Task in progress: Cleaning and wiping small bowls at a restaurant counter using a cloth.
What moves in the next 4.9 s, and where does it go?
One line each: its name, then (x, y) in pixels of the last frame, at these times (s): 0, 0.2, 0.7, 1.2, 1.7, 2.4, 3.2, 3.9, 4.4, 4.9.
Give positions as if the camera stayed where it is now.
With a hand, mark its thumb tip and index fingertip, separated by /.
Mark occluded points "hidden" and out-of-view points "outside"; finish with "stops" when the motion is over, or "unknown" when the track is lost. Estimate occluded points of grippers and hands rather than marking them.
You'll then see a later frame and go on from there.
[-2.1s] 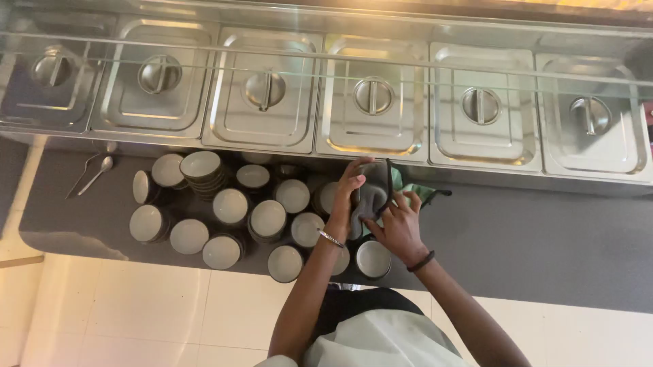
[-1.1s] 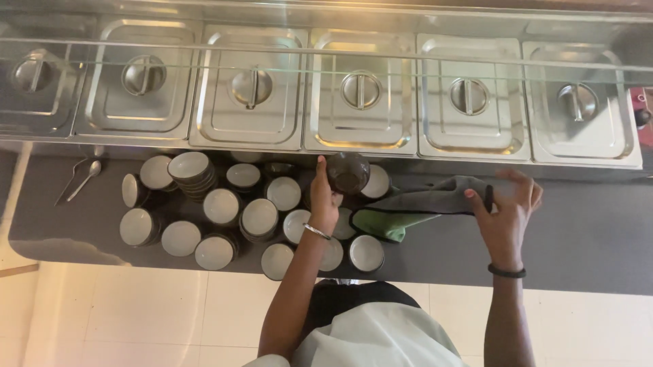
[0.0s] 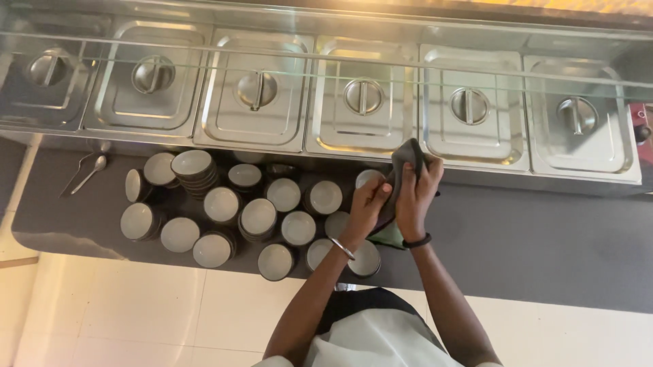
green and grey cloth: (400, 189) (394, 207) (387, 211) (382, 208) (383, 202) (393, 199) (392, 206) (446, 243) (402, 238) (408, 251)
small dark bowl with white inside: (394, 183) (401, 178) (380, 187) (372, 185) (370, 185) (374, 187) (377, 194) (452, 197) (511, 238) (512, 249)
left hand: (388, 185)/(385, 191) (379, 185)/(382, 189) (365, 168)/(373, 162) (360, 168)/(366, 163) (354, 163)/(362, 161) (350, 183)/(364, 182) (357, 177)/(370, 177) (425, 192)/(436, 177) (493, 227)/(502, 224) (491, 240)/(496, 234)
right hand: (407, 164)/(411, 153) (422, 156)/(406, 155) (373, 213)/(383, 202) (368, 213)/(373, 204) (361, 214)/(366, 199) (392, 173)/(400, 166) (400, 197)/(402, 203) (452, 263)/(465, 251) (432, 261)/(442, 252) (449, 276)/(461, 268)

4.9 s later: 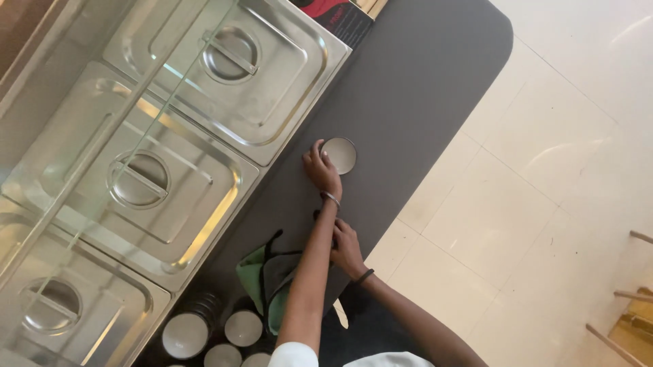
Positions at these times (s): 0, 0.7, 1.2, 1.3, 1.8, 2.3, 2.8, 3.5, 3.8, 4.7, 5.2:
green and grey cloth: (273, 280) (283, 262) (250, 302) (241, 316) (214, 358) (223, 335) (211, 325) (231, 318) (217, 314) (231, 322) (231, 353)
small dark bowl with white inside: (338, 156) (320, 152) stops
small dark bowl with white inside: (185, 335) (165, 349) (186, 326) (186, 338) outside outside outside (171, 366) outside outside outside
left hand: (323, 151)/(319, 140) (205, 318)/(175, 326) (184, 336)/(203, 330) (180, 349)/(192, 338) outside outside/(127, 365) outside/(134, 362) (142, 363)/(158, 345) outside outside/(125, 358) outside/(124, 362)
right hand: (324, 241)/(325, 221) (301, 242)/(299, 226) (234, 307)/(231, 292) (200, 366)/(196, 350) outside (169, 343)/(188, 333) (202, 363)/(181, 359) (223, 338)/(201, 327) (217, 342)/(192, 331) (183, 325)/(196, 324) outside

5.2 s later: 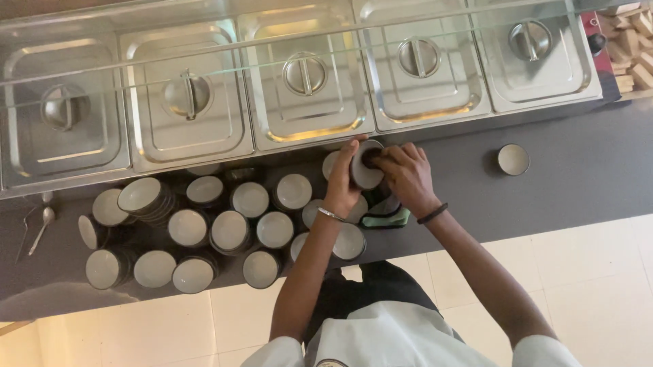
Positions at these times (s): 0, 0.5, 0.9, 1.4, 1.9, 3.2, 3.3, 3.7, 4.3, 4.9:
green and grey cloth: (386, 204) (387, 201) (398, 196) (382, 191) (397, 205) (459, 193) (451, 195) (465, 192) (465, 192) (427, 191)
small dark bowl with white inside: (513, 160) (513, 160) (513, 160) (513, 160) (513, 160) (513, 160) (513, 160) (512, 171) (521, 143) (521, 143)
small dark bowl with white inside: (367, 164) (375, 173) (369, 159) (379, 152) (391, 158) (466, 172) (477, 171) (476, 165) (480, 163) (489, 144)
small dark bowl with white inside: (334, 166) (334, 166) (334, 166) (334, 166) (334, 166) (334, 166) (334, 166) (334, 166) (334, 166) (318, 173)
left hand: (352, 143)/(363, 139) (365, 150)/(378, 146) (348, 143)/(364, 143) (369, 156)/(378, 151) (392, 169)/(391, 169) (438, 166)/(443, 161) (447, 167)/(452, 161) (441, 169)/(439, 159) (455, 178)/(441, 162) (340, 194)/(330, 179)
right hand: (383, 168)/(373, 158) (382, 168)/(375, 159) (387, 169)/(383, 159) (380, 141)/(379, 129) (410, 143)/(402, 135) (468, 228)/(467, 227) (470, 234)/(470, 233) (488, 195)/(487, 205) (502, 185)/(503, 195) (369, 188)/(383, 178)

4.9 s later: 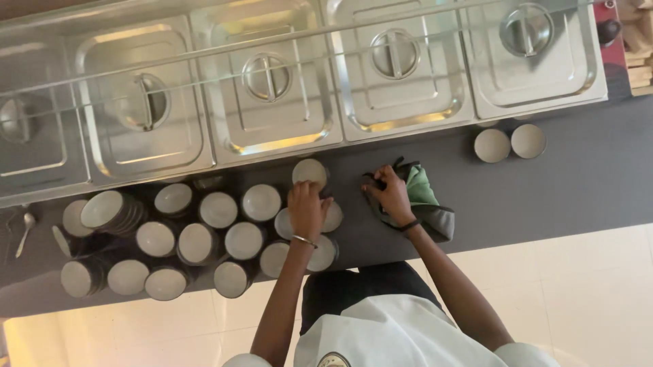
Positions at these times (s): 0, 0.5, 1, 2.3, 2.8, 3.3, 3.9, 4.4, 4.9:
green and grey cloth: (416, 202) (376, 215) (361, 220) (346, 230) (348, 224) (343, 220) (342, 239) (375, 222) (372, 240)
small dark bowl with white inside: (309, 175) (319, 183) (328, 179) (331, 181) (327, 186) (335, 188) (342, 181) (362, 174) (368, 174)
left hand: (331, 198)/(319, 184) (296, 181)/(307, 174) (307, 181)/(309, 182) (313, 172)/(334, 157) (312, 172)/(339, 163) (328, 172)/(349, 164) (327, 159)/(350, 150) (337, 167)/(352, 162) (350, 173)/(365, 168)
right hand: (364, 188)/(379, 178) (342, 196)/(353, 185) (354, 167)/(350, 171) (334, 200)/(333, 187) (341, 211)/(326, 197) (358, 213)/(342, 203) (338, 214)/(341, 195) (399, 174)/(398, 180) (370, 196)/(383, 165)

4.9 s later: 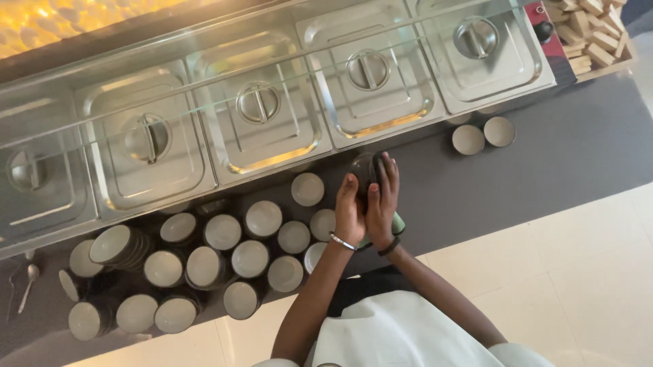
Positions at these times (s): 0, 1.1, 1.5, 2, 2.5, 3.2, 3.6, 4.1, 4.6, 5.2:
green and grey cloth: (386, 209) (360, 223) (353, 221) (362, 211) (342, 217) (337, 226) (334, 234) (331, 226) (326, 233) (326, 225)
small dark bowl with white inside: (367, 171) (454, 160) (448, 149) stops
small dark bowl with white inside: (307, 190) (307, 190) (307, 190) (297, 194) (293, 200) (306, 213) (299, 209) (299, 213) (297, 225) (300, 215)
left hand: (351, 173)/(364, 167) (450, 180)/(455, 172) (429, 175)/(433, 156) (311, 210)/(307, 202) (296, 210)/(297, 211) (288, 210)/(297, 224) (286, 201)/(295, 187) (288, 191)/(307, 185) (289, 203)/(299, 196) (281, 210)/(295, 201)
right hand: (374, 186)/(380, 159) (392, 219)/(387, 218) (385, 215)/(380, 214) (326, 183)/(330, 183) (296, 197)/(292, 184) (338, 171)/(329, 178) (327, 201)/(330, 209) (304, 246)/(295, 213) (302, 247)/(290, 222) (301, 221)/(303, 200)

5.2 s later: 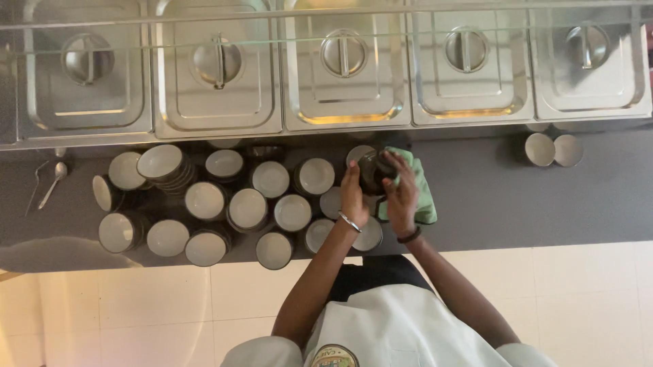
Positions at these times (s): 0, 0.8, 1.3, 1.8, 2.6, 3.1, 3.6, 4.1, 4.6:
green and grey cloth: (408, 189) (410, 189) (415, 194) (373, 191) (464, 183) (420, 184) (397, 188) (389, 186) (387, 180)
small dark bowl with white inside: (375, 172) (381, 174) (426, 147) (533, 154) (552, 145) stops
small dark bowl with white inside: (358, 159) (358, 159) (358, 159) (358, 159) (358, 159) (333, 155) (342, 160) (353, 159) (361, 159)
left hand: (352, 163)/(364, 158) (361, 156)/(379, 159) (405, 137)/(414, 135) (520, 171)/(523, 168) (474, 147)/(479, 141) (346, 169)/(337, 162) (337, 164)/(340, 165) (339, 162)/(349, 162) (337, 153)/(348, 140)
right hand: (384, 178)/(388, 158) (396, 192)/(387, 174) (440, 165)/(446, 164) (397, 197)/(395, 195) (501, 169)/(497, 165) (384, 164)/(389, 163) (341, 162)/(349, 152) (353, 159)/(355, 141) (377, 145)/(381, 158)

